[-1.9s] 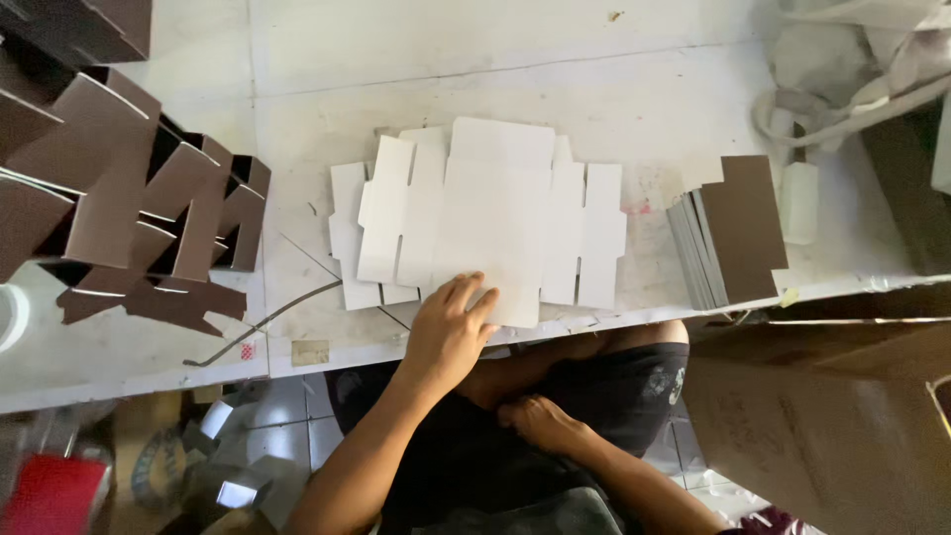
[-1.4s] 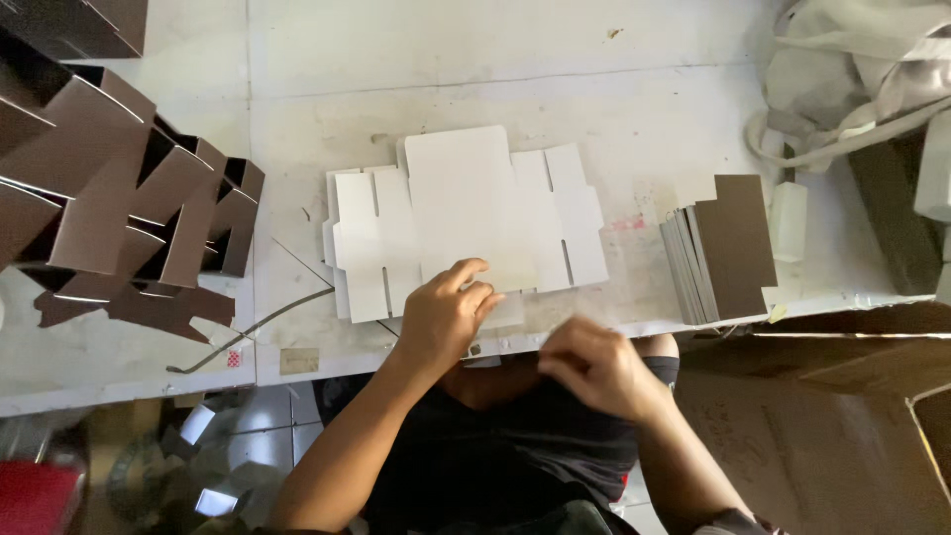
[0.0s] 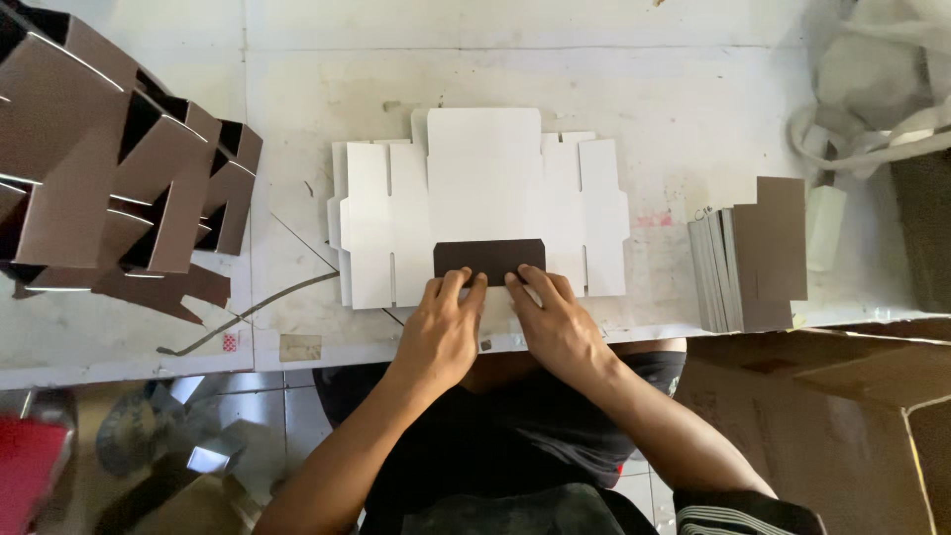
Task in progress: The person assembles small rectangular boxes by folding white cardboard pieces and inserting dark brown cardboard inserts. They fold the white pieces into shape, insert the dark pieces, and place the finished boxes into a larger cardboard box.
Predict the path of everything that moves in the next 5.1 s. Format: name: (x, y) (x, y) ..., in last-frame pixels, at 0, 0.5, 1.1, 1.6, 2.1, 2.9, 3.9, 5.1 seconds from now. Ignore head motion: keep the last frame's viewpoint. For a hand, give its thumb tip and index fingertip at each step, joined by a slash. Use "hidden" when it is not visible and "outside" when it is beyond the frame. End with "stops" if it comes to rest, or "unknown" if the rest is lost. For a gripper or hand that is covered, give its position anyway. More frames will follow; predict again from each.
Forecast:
white and dark brown cardboard box blank: (484, 211) (486, 206) (483, 199) (484, 204) (495, 199) (488, 175) (478, 167) (476, 181)
left hand: (475, 305)/(481, 281) (486, 300)/(485, 267) (470, 235)/(482, 206) (481, 241)/(479, 194) (453, 204)/(478, 212) (477, 306)/(480, 274) (471, 258)/(478, 227) (473, 287)/(477, 268)
right hand: (523, 303)/(512, 278) (509, 276)/(499, 259) (497, 236)/(500, 217) (493, 237)/(495, 169) (615, 273)/(611, 263) (485, 279)/(495, 207) (504, 246)/(502, 242) (531, 257)/(538, 209)

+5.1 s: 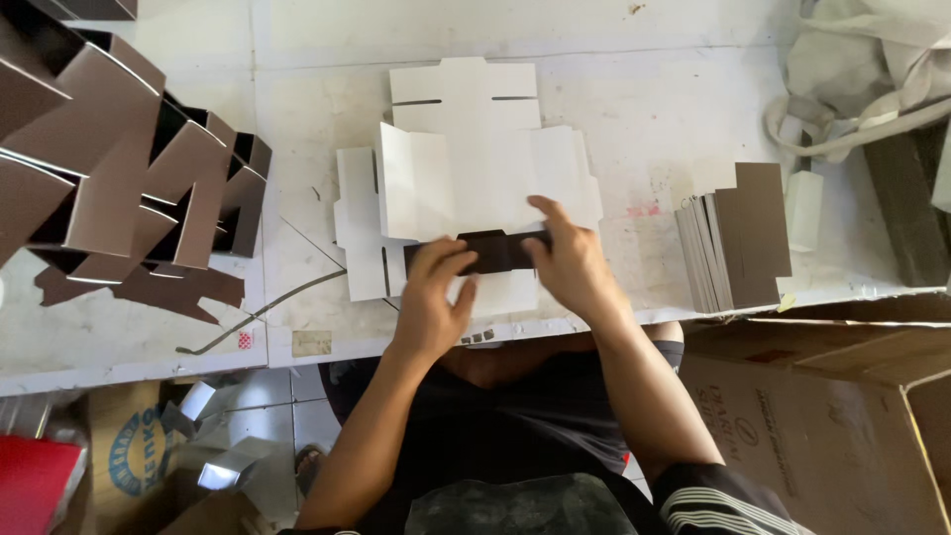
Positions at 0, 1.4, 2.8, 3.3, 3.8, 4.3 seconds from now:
white and dark brown cardboard box blank: (473, 175) (516, 162) (476, 187) (482, 190) (483, 192) (475, 188)
left hand: (474, 275)/(477, 257) (473, 252)/(465, 239) (518, 307)/(485, 257) (515, 319)/(486, 260) (465, 268)/(476, 238) (455, 230)/(472, 229)
right hand: (528, 245)/(532, 200) (547, 258)/(537, 269) (493, 260)/(498, 177) (534, 257)/(551, 164) (533, 246)/(514, 236) (519, 223)/(524, 206)

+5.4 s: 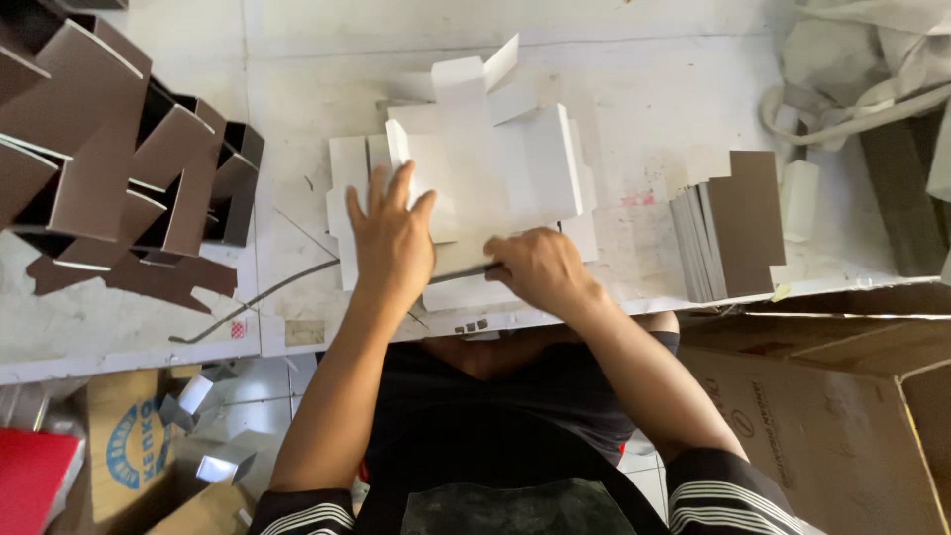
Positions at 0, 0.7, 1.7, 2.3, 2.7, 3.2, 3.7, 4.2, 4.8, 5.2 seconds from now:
white and dark brown cardboard box blank: (475, 175) (479, 161) (483, 148) (483, 169) (483, 167) (490, 155) (492, 166) (493, 169) (483, 215) (481, 209)
left hand: (414, 225)/(429, 204) (470, 285)/(471, 255) (470, 224)/(488, 214) (493, 278)/(503, 251) (494, 289)/(492, 277) (449, 247)/(371, 211) (436, 261)/(362, 198) (469, 264)/(457, 242) (394, 217)/(382, 203) (402, 314)/(430, 273)
right hand: (492, 275)/(498, 262) (502, 258)/(501, 203) (512, 233)/(511, 217) (526, 271)/(536, 242) (488, 263)/(505, 218) (558, 245)/(568, 213) (483, 278)/(474, 256) (516, 269)/(500, 262) (608, 223)/(604, 216) (578, 307)/(563, 254)

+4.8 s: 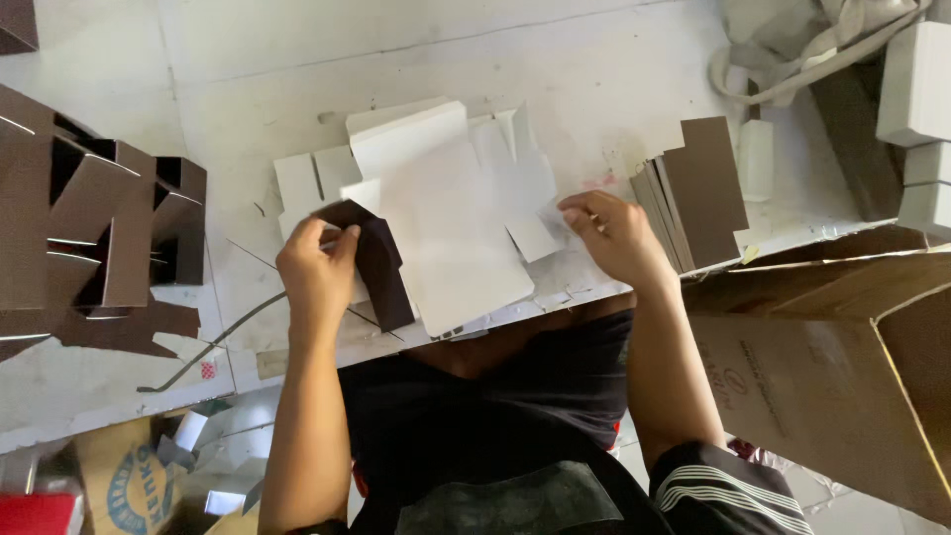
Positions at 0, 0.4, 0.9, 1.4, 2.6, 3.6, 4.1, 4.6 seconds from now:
white and dark brown cardboard box blank: (440, 220) (438, 214) (439, 217) (428, 207) (457, 235) (457, 246) (453, 190) (430, 193)
left hand: (352, 234)/(337, 221) (373, 331)/(395, 286) (367, 314)/(387, 286) (406, 245)/(412, 241) (375, 291)/(353, 260) (408, 281)/(392, 231) (422, 279)/(409, 250) (402, 263)/(405, 236)
right hand: (565, 212)/(561, 206) (549, 299)/(527, 248) (540, 263)/(524, 240) (472, 227)/(467, 221) (457, 312)/(443, 259) (408, 287)/(432, 270) (432, 271)/(430, 259) (441, 272)/(438, 276)

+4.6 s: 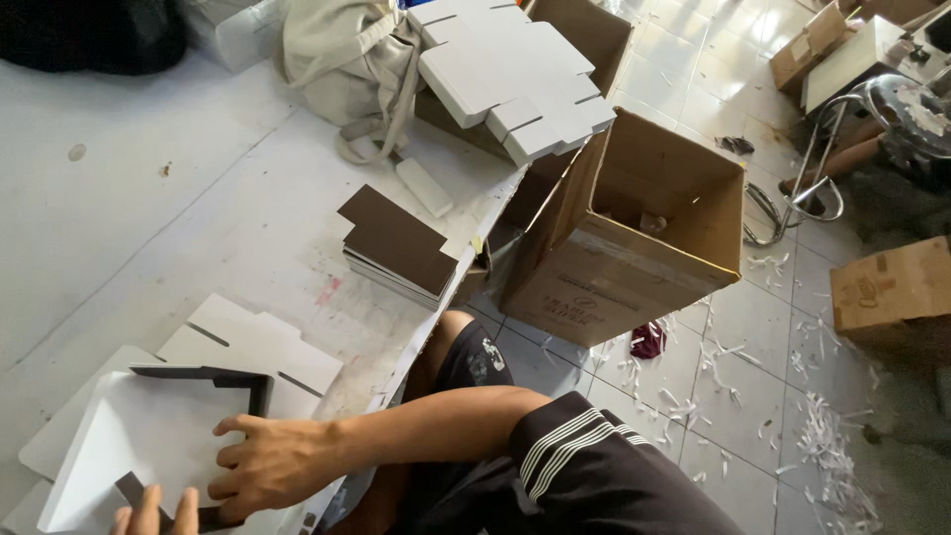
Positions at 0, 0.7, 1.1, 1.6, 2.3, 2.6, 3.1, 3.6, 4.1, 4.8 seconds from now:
white and dark brown cardboard box blank: (166, 443) (160, 468) (153, 488) (142, 480) (149, 479) (140, 478) (171, 463) (161, 471) (174, 499) (159, 501)
left hand: (204, 520)/(187, 492) (237, 524)/(233, 529) (253, 527)/(241, 516) (241, 531)/(233, 522) (236, 518)/(230, 517) (218, 528)/(210, 525) (219, 528)/(219, 523) (256, 522)/(215, 533) outside outside/(186, 519)
right hand: (226, 506)/(229, 509) (260, 507)/(234, 495) (236, 502)/(236, 496) (250, 489)/(242, 472) (267, 477)/(238, 478) (213, 501)/(231, 491) (255, 492)/(252, 494) (252, 439)/(240, 447) (198, 532)/(166, 531) (188, 488)/(203, 488)

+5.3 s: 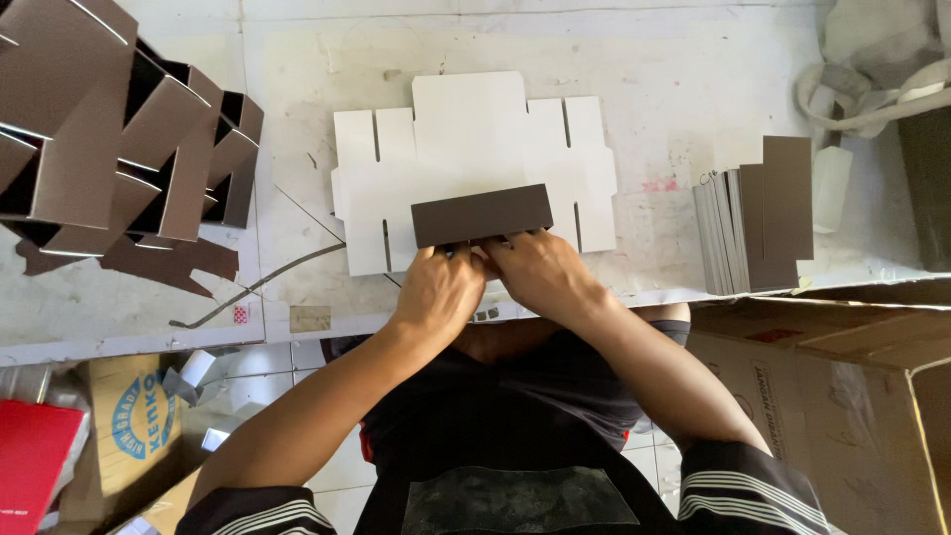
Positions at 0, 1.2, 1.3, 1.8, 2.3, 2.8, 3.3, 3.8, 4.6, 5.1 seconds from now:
white and dark brown cardboard box blank: (481, 220) (487, 228) (488, 228) (482, 209) (495, 195) (499, 203) (498, 201) (470, 202) (459, 202) (461, 209)
left hand: (454, 276)/(458, 282) (436, 251)/(439, 209) (436, 250)/(440, 209) (431, 233)/(424, 185) (454, 268)/(460, 235) (470, 258)/(479, 266) (469, 270)/(473, 270) (424, 236)/(438, 233) (468, 258)/(468, 250) (466, 253)/(464, 252)
right hand: (496, 254)/(494, 253) (482, 289)/(470, 271) (459, 291)/(461, 252) (432, 279)/(433, 233) (470, 264)/(484, 252) (491, 277)/(497, 237) (491, 283)/(490, 235) (522, 238)/(519, 228) (490, 248)/(498, 258) (501, 262)/(498, 271)

